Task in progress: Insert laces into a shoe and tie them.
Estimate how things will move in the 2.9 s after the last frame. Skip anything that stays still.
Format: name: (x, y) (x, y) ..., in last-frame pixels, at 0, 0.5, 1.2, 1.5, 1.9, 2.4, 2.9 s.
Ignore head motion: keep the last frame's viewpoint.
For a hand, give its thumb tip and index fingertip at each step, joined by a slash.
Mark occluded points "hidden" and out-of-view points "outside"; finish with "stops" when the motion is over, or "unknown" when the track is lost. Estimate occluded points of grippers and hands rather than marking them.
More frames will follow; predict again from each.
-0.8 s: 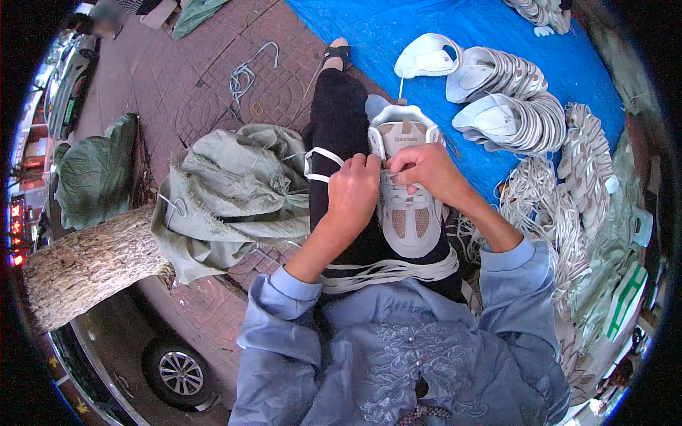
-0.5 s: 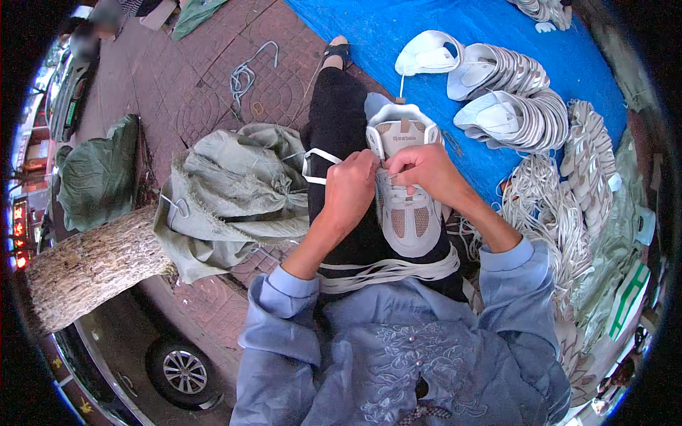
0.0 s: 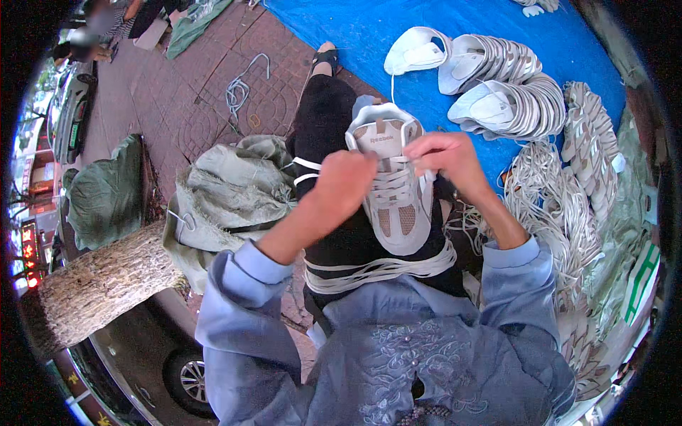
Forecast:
white shoelace: (390, 179) (385, 177) (392, 179) (399, 163) (394, 173) (374, 158) (382, 162)
left hand: (361, 167)/(359, 162) (372, 161)/(366, 157) (396, 152)/(392, 155) (397, 157)/(396, 152) (402, 154)/(397, 152) (331, 137)/(342, 141) (180, 115)/(185, 104)
right hand: (415, 165)/(411, 162) (412, 194)/(414, 187) (415, 166)/(421, 164) (415, 159)/(421, 160) (420, 165)/(423, 163) (402, 170)/(400, 157) (534, 70)/(520, 67)

